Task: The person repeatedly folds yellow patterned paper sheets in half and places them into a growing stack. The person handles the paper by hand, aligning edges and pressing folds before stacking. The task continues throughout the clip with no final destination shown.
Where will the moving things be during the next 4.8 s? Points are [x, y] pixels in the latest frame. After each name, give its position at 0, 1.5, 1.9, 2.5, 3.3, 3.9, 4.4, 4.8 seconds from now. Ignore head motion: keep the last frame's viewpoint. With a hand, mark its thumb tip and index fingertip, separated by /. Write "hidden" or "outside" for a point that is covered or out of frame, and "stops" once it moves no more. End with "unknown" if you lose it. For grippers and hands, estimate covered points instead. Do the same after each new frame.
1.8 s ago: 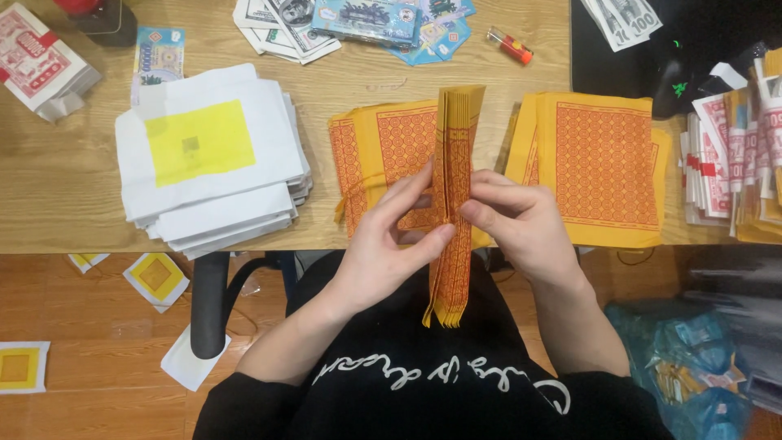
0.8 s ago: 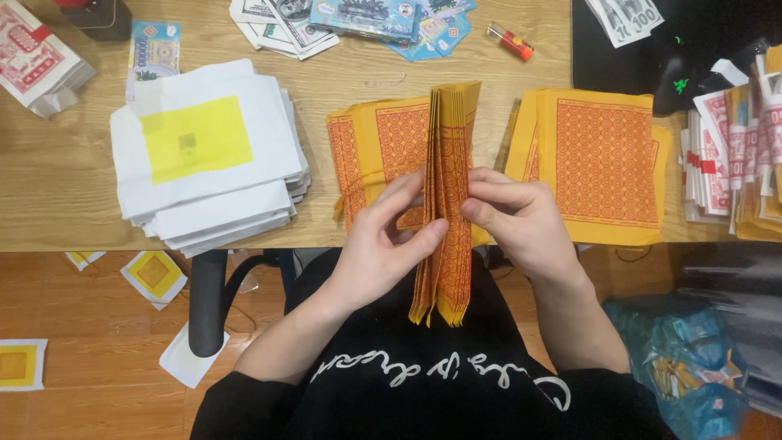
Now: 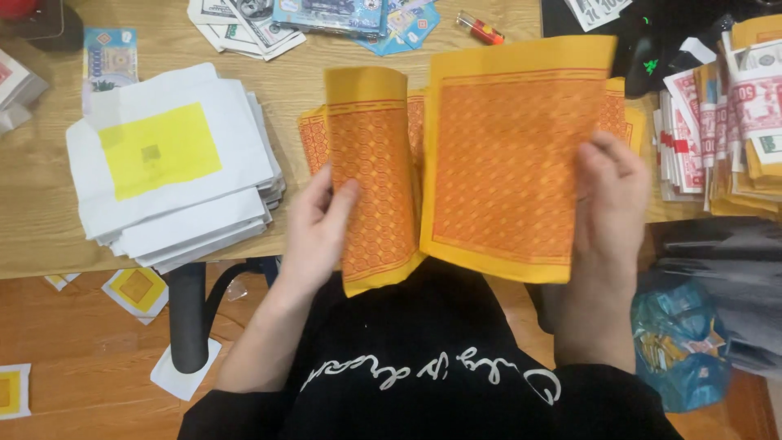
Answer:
yellow patterned paper sheets: [513, 161] [588, 155] [588, 155] hidden hidden hidden hidden hidden
yellow patterned paper sheets: [373, 181] [461, 200] [620, 145] [596, 151] [586, 157] stops
yellow patterned paper sheets: [363, 157] [363, 157] [363, 157] [363, 157] [391, 172] [383, 212] [385, 183] [374, 188]
left hand: [353, 185]/[361, 163] [451, 212]/[410, 161] [443, 236]/[447, 192] [436, 236]/[448, 204] [349, 239]/[328, 191] [362, 221]/[376, 212] [392, 272]/[391, 251] [382, 253]/[391, 246]
right hand: [577, 153]/[578, 138] [519, 245]/[529, 219] [646, 196]/[634, 192] [605, 208]/[593, 212] [413, 269]/[407, 218] [436, 275]/[428, 264] [445, 231]/[447, 220] [441, 237]/[439, 228]

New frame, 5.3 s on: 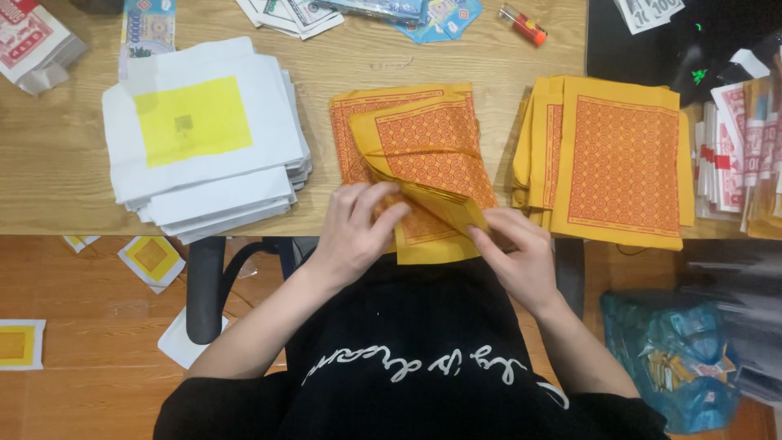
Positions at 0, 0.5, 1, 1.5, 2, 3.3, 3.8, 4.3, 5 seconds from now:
yellow patterned paper sheets: [422, 171] [436, 201] [493, 289] [486, 228] [473, 193] [474, 189] [464, 183] [470, 182] [474, 182]
left hand: [391, 207]/[407, 203] [422, 253]/[430, 250] [414, 350]/[440, 325] [463, 230]/[463, 168] [464, 210]/[445, 147] [459, 217]/[442, 155] [447, 210]/[438, 154] [447, 209]/[441, 153] [454, 213]/[440, 154]
right hand: [469, 228]/[471, 220] [542, 220]/[518, 242] [521, 251]/[509, 246] [456, 222]/[466, 173] [463, 181]/[469, 156] [464, 190]/[475, 160] [472, 187]/[478, 163] [474, 186]/[477, 165] [457, 190]/[470, 171]

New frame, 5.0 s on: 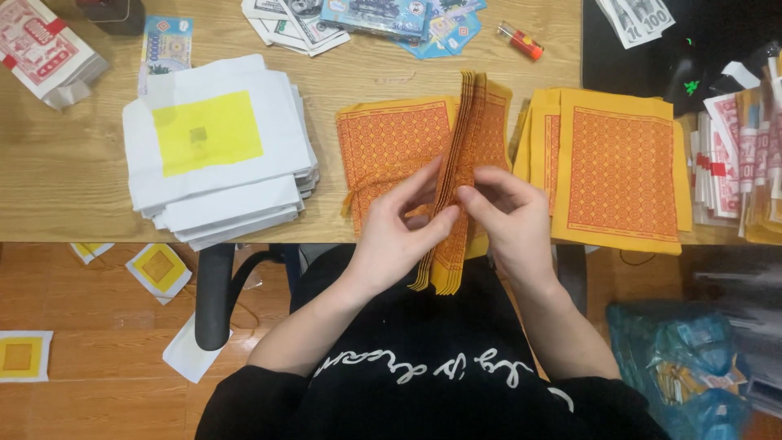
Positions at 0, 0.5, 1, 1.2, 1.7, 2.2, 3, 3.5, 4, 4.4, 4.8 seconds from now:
yellow patterned paper sheets: [474, 181] [587, 151] [654, 157] [635, 159] [626, 165] [626, 165] hidden hidden hidden hidden hidden
yellow patterned paper sheets: [450, 183] [415, 173] [404, 170] [406, 173] [410, 187] [487, 202] [631, 165] [636, 166] [615, 169] [625, 169] [625, 169]
left hand: [456, 213]/[442, 157] [386, 173]/[381, 171] [373, 169]/[379, 141] [370, 170]/[379, 143] [394, 172]/[400, 164] [467, 218]/[455, 157] [459, 218]/[467, 170] [462, 226]/[485, 199] [441, 260]/[452, 222] [426, 258]/[430, 210] [417, 231]/[417, 220]
right hand: [459, 192]/[471, 174] [643, 158]/[645, 154] [663, 201]/[663, 200] [638, 210]/[638, 203] [561, 292]/[548, 260] [545, 235]/[550, 218] [645, 227]/[631, 216] [718, 172]/[697, 165] [635, 153]/[652, 120] [600, 195]/[601, 163] [512, 205]/[499, 198]

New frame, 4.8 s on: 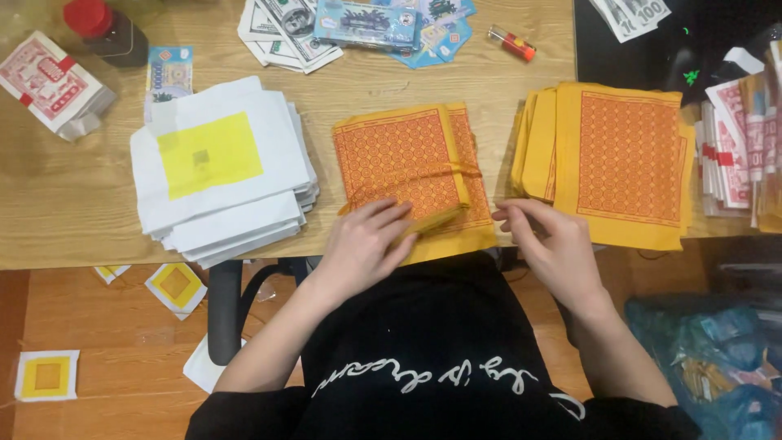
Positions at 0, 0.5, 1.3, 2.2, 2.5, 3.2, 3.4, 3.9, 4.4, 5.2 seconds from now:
yellow patterned paper sheets: [401, 171] [419, 223] [421, 216] [449, 223] [446, 240] [439, 238] [438, 241] stops
left hand: [415, 240]/[415, 229] [433, 296]/[435, 280] [419, 213]/[418, 197] [462, 260]/[450, 178] [447, 250]/[454, 184] [452, 247]/[426, 176] stops
right hand: [507, 211]/[494, 204] [467, 267]/[451, 243] [481, 197]/[503, 147] [453, 242]/[460, 189] [455, 232]/[449, 212] [438, 215]/[440, 200] [439, 216]/[437, 200] [446, 215]/[444, 202] [442, 216]/[443, 206] [436, 219]/[440, 199]

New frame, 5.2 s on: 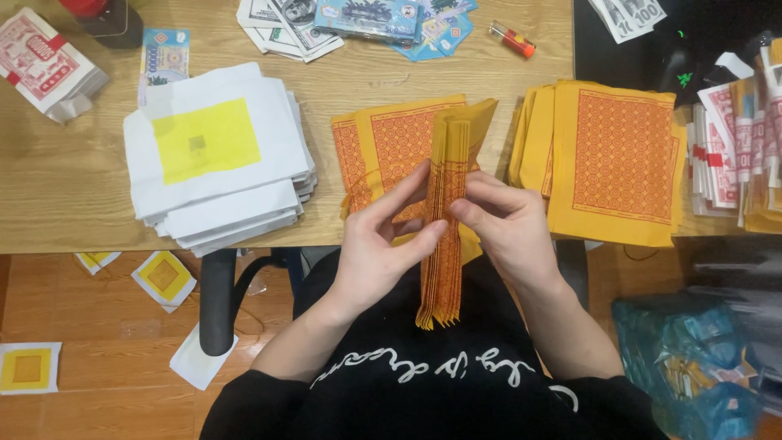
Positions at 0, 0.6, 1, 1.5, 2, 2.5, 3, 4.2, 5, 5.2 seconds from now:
yellow patterned paper sheets: [452, 215] [537, 205] [676, 127] [626, 150] [700, 117] [700, 117] hidden hidden hidden hidden
yellow patterned paper sheets: [433, 215] [419, 204] [395, 188] [406, 189] [418, 208] [583, 171] [627, 157] [609, 162] stops
yellow patterned paper sheets: [398, 144] [398, 144] [398, 144] [398, 144] [398, 144] [398, 144] [398, 144] [415, 180] stops
left hand: [448, 230]/[427, 164] [384, 201]/[378, 155] [359, 172]/[341, 137] [369, 171]/[364, 143] [359, 171]/[344, 143] [483, 195]/[474, 139] [470, 258]/[484, 233] [342, 210]/[353, 199] [370, 204]/[399, 204] [371, 206]/[399, 202]
right hand: [436, 204]/[441, 184] [530, 188]/[545, 161] [700, 169]/[714, 146] [674, 204]/[664, 216] [491, 319]/[512, 238] [607, 219]/[610, 230] [636, 219]/[620, 219] [442, 263]/[441, 219] [436, 259]/[443, 218] [431, 245]/[436, 215]

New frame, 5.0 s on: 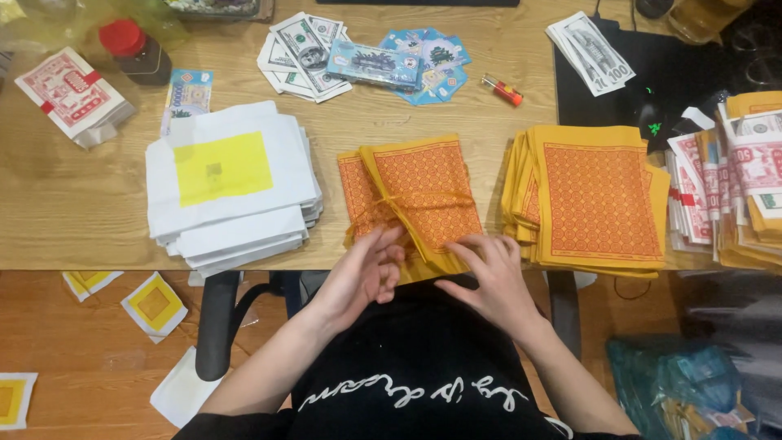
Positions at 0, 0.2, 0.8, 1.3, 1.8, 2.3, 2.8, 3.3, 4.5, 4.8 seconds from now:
yellow patterned paper sheets: [425, 205] [419, 203] [414, 252] [427, 292] [453, 266] [472, 227] [461, 234] [454, 223] stops
left hand: [379, 231]/[405, 232] [380, 232]/[405, 231] [393, 259]/[391, 233] [403, 290]/[410, 255] [391, 254]/[388, 206] [461, 252]/[454, 202] [462, 265]/[435, 196] [458, 259]/[434, 194] [442, 248]/[434, 194] [454, 258]/[433, 192]
right hand: [438, 286]/[445, 246] [434, 273]/[439, 244] [437, 323]/[431, 305] [471, 267]/[448, 260] [494, 271]/[487, 266] [478, 223]/[481, 208] [461, 231]/[462, 216] [454, 228]/[459, 214] stops

